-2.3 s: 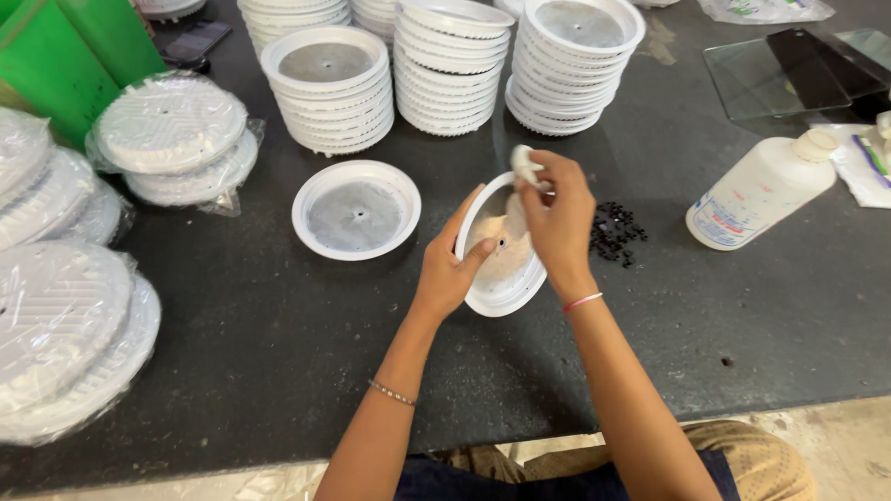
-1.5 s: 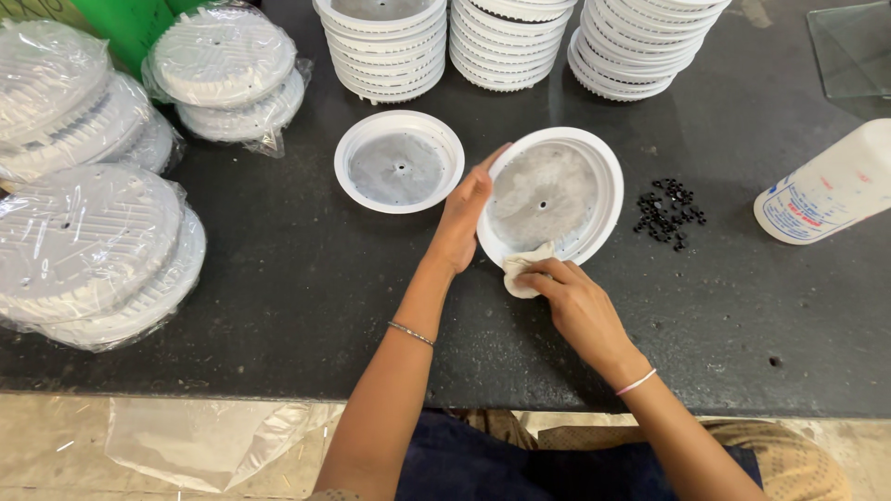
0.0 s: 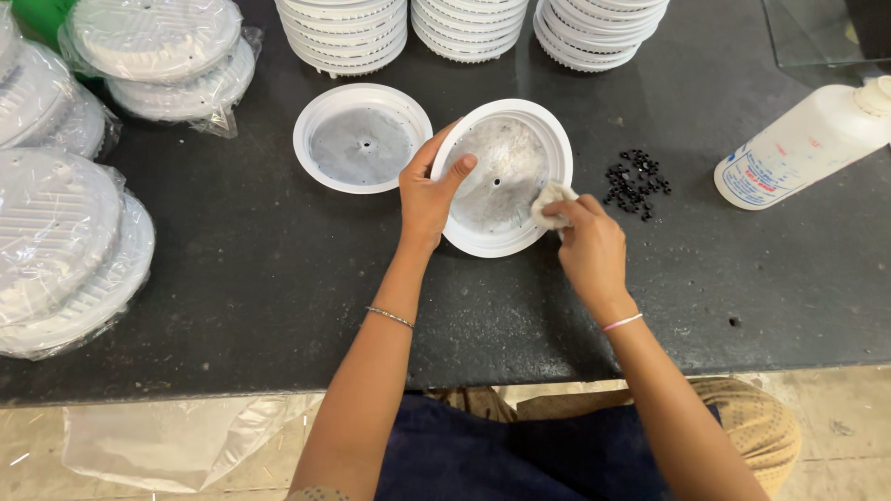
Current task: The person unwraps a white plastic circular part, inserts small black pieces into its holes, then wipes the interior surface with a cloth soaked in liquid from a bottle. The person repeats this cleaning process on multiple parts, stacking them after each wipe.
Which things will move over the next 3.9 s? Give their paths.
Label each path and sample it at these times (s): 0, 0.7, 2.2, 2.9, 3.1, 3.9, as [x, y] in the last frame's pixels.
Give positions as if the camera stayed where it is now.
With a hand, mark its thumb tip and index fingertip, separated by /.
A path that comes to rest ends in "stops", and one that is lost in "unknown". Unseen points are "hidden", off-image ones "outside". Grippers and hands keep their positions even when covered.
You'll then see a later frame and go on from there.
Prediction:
small off-white cloth: [551, 206] [509, 242] [547, 90] [533, 100] [572, 123] [472, 240]
left hand: [476, 158]/[462, 126] [457, 145]/[456, 121] [517, 182]/[502, 124] [515, 183]/[497, 124] [515, 181]/[497, 122] [422, 128]/[460, 118]
right hand: [566, 229]/[548, 209] [514, 230]/[512, 207] [544, 110]/[557, 95] [534, 120]/[544, 105] [574, 116]/[586, 111] [501, 266]/[471, 249]

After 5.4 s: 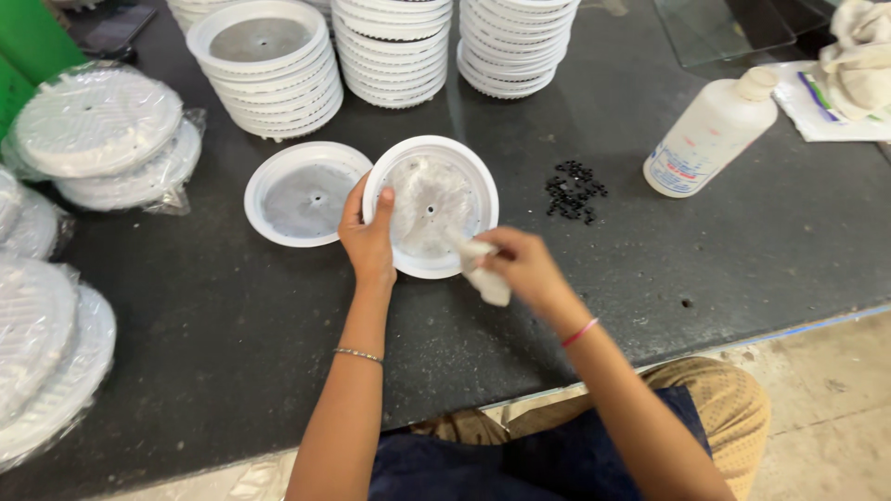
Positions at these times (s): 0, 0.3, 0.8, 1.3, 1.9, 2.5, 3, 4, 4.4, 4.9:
white round plastic part: [430, 207] [438, 207] [440, 206] [437, 209] [433, 209] [439, 207] [440, 206] [440, 206] [445, 204] [450, 208]
small off-white cloth: [483, 270] [637, 173] [643, 192] [636, 189] [821, 22] [751, 66] [804, 142] [758, 49] [567, 137] [458, 129]
white plastic bottle: [707, 136] [707, 136] [707, 136] [707, 136] [707, 136] [690, 135] [752, 61] [657, 112] stops
left hand: [389, 188]/[377, 174] [372, 185]/[378, 172] [353, 187]/[383, 173] [358, 187]/[385, 174] [354, 187]/[379, 173] [366, 189]/[377, 178] [370, 186]/[381, 174] [416, 196]/[390, 168] [422, 202]/[398, 166] [430, 207]/[415, 159]
right hand: [482, 259]/[476, 240] [651, 168]/[657, 156] [577, 165]/[577, 143] [660, 166]/[658, 157] [816, 71]/[815, 55] [696, 101]/[721, 81] [837, 76]/[834, 50] [765, 51]/[773, 43] [591, 128]/[581, 125] [453, 135]/[460, 116]

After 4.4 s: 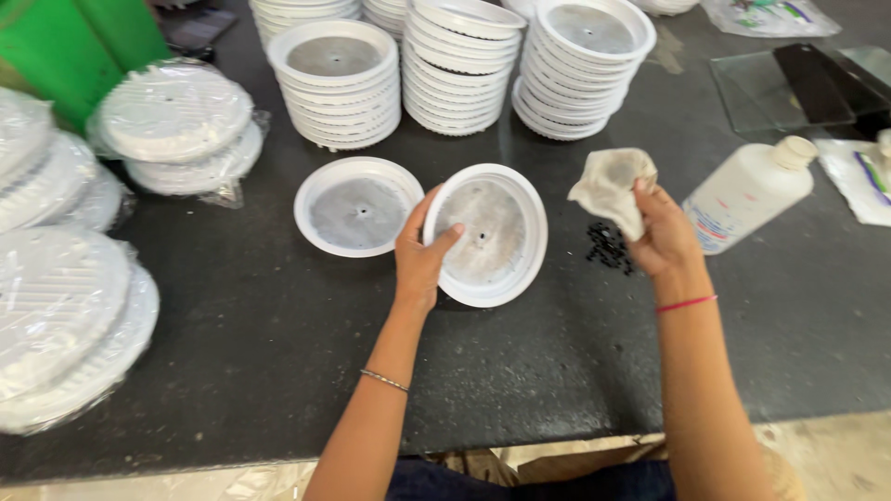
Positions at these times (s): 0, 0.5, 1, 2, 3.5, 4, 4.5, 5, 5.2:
white round plastic part: [484, 235] [491, 240] [493, 243] [493, 243] [486, 237] [485, 239] [459, 216] [493, 224] [496, 214]
small off-white cloth: [614, 186] [510, 165] [511, 155] [496, 167] [705, 220] [689, 229] [700, 243] stops
left hand: [463, 230]/[445, 191] [470, 236]/[463, 188] [493, 238]/[473, 188] [490, 237]/[474, 187] [457, 216]/[446, 190] [436, 213]/[434, 199] [404, 208]/[401, 188] [406, 206]/[433, 217] [418, 213]/[431, 215]
right hand: [639, 181]/[630, 177] [506, 171]/[515, 154] [513, 174]/[519, 160] [501, 187]/[503, 161] [726, 210]/[735, 195] [694, 238]/[697, 213] [538, 203]/[498, 210] [563, 204]/[531, 199] [578, 202]/[533, 201]

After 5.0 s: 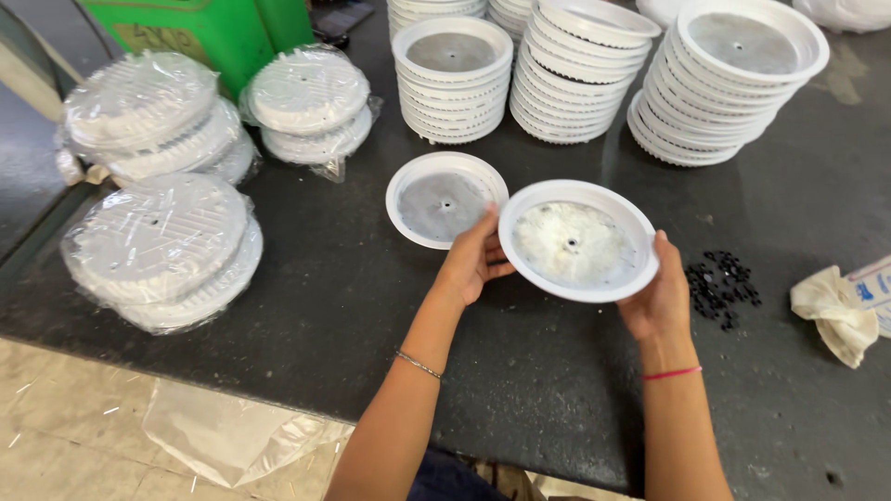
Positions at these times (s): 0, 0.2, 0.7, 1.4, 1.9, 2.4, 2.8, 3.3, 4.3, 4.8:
white round plastic part: [578, 241] [583, 231] [431, 35] [449, 37] stops
white round plastic part: [445, 200] [445, 200] [445, 200] [445, 200] [445, 200] [526, 241] [543, 237] [550, 217] [541, 243] [539, 251]
small off-white cloth: [835, 313] [835, 313] [835, 313] [835, 313] [835, 313] [835, 313] [835, 313] [835, 313] [835, 313] [820, 294]
left hand: [492, 206]/[516, 222] [502, 216]/[515, 219] [408, 43]/[386, 60] [439, 31]/[391, 27] [403, 122]/[376, 122] [469, 185]/[450, 184] [457, 187]/[486, 203] [450, 175]/[493, 180] [482, 203]/[498, 205] [489, 204]/[501, 214]
right hand: [663, 234]/[627, 222] [681, 235]/[629, 224] [614, 232]/[594, 240] [604, 236]/[589, 243] [605, 232]/[589, 240] [622, 234]/[609, 240] [624, 238]/[599, 250] [649, 234]/[611, 238] [643, 239]/[603, 245] [841, 284]/[875, 284]

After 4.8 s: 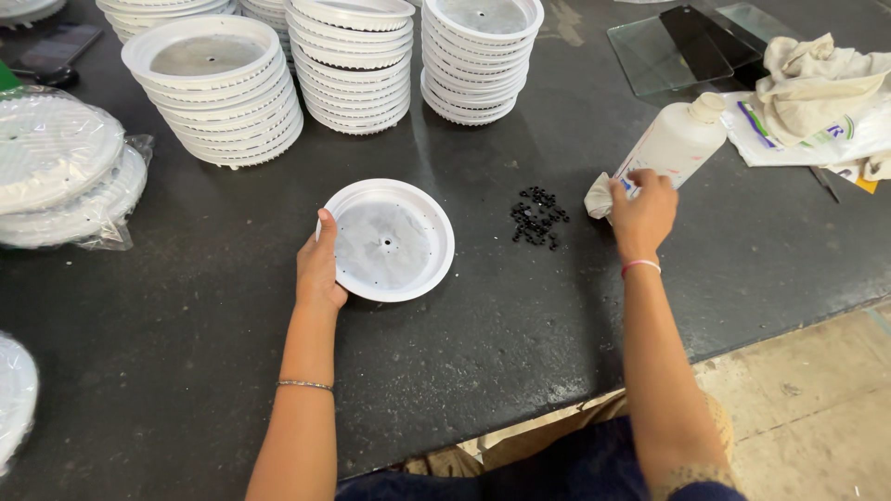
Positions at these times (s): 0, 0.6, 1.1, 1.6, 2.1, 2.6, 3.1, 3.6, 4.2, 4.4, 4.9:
white round plastic part: [386, 241] [388, 240] [390, 238] [401, 233] [409, 232] [419, 239] [419, 240] [417, 243] [383, 230] [377, 231] [372, 230]
small off-white cloth: [601, 196] [612, 203] [584, 202] [479, 211] [472, 216] [401, 176] [432, 167] [423, 162] [441, 167] [432, 171] [416, 174]
left hand: [321, 213]/[342, 218] [321, 213]/[344, 219] [328, 213]/[347, 215] [380, 216]/[360, 184] [401, 225]/[379, 183] [412, 230]/[396, 188] [415, 234]/[400, 183] [401, 233]/[385, 188] [372, 224]/[357, 196] [369, 228]/[353, 201] [364, 234]/[346, 211]
right hand: [613, 184]/[631, 176] [635, 185]/[623, 176] [603, 194]/[589, 182] [479, 202]/[486, 188] [481, 209]/[485, 199] [419, 203]/[406, 176] [439, 195]/[437, 169] [432, 191]/[430, 176] [400, 194]/[397, 172] [393, 202]/[397, 168] [381, 203]/[374, 178]

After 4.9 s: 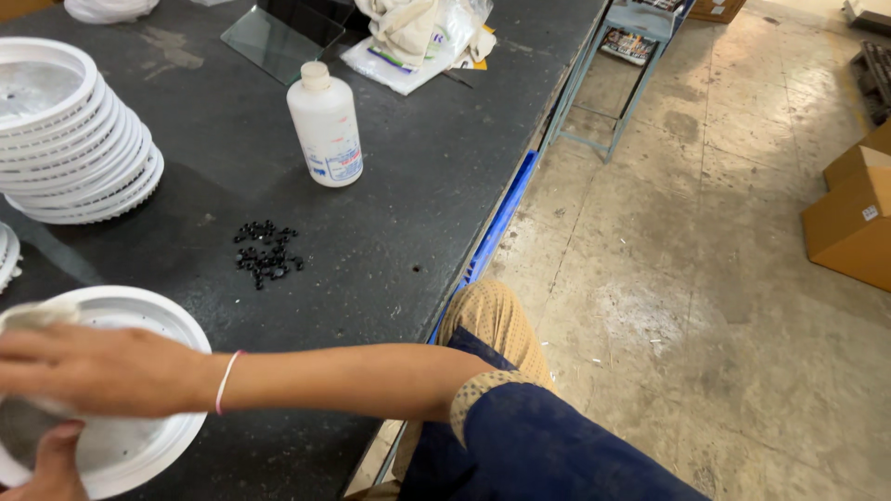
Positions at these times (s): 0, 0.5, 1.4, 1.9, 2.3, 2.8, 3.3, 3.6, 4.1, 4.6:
white round plastic part: [95, 394] [89, 391] [106, 382] [113, 377] [103, 375] [104, 376] [111, 372] [110, 372] [108, 373] [114, 393]
small off-white cloth: [39, 323] [52, 330] [162, 322] [181, 314] [66, 334] [94, 303] [114, 295] [105, 296] [142, 300] [115, 321]
left hand: [91, 404]/[40, 402] [89, 414]/[28, 403] [117, 403]/[17, 380] [119, 391]/[14, 372] [123, 383]/[23, 356] [105, 388]/[11, 366] [117, 382]/[17, 358] [124, 383]/[22, 358] [121, 386]/[18, 364] [116, 394]/[6, 375]
right hand: [36, 378]/outside [56, 360]/outside [148, 305]/[146, 276] [166, 299]/[166, 277] [93, 334]/[40, 310] [96, 295]/[95, 272] [97, 278]/[98, 267] [98, 284]/[93, 272] [150, 287]/[123, 265] [110, 319]/[72, 299]

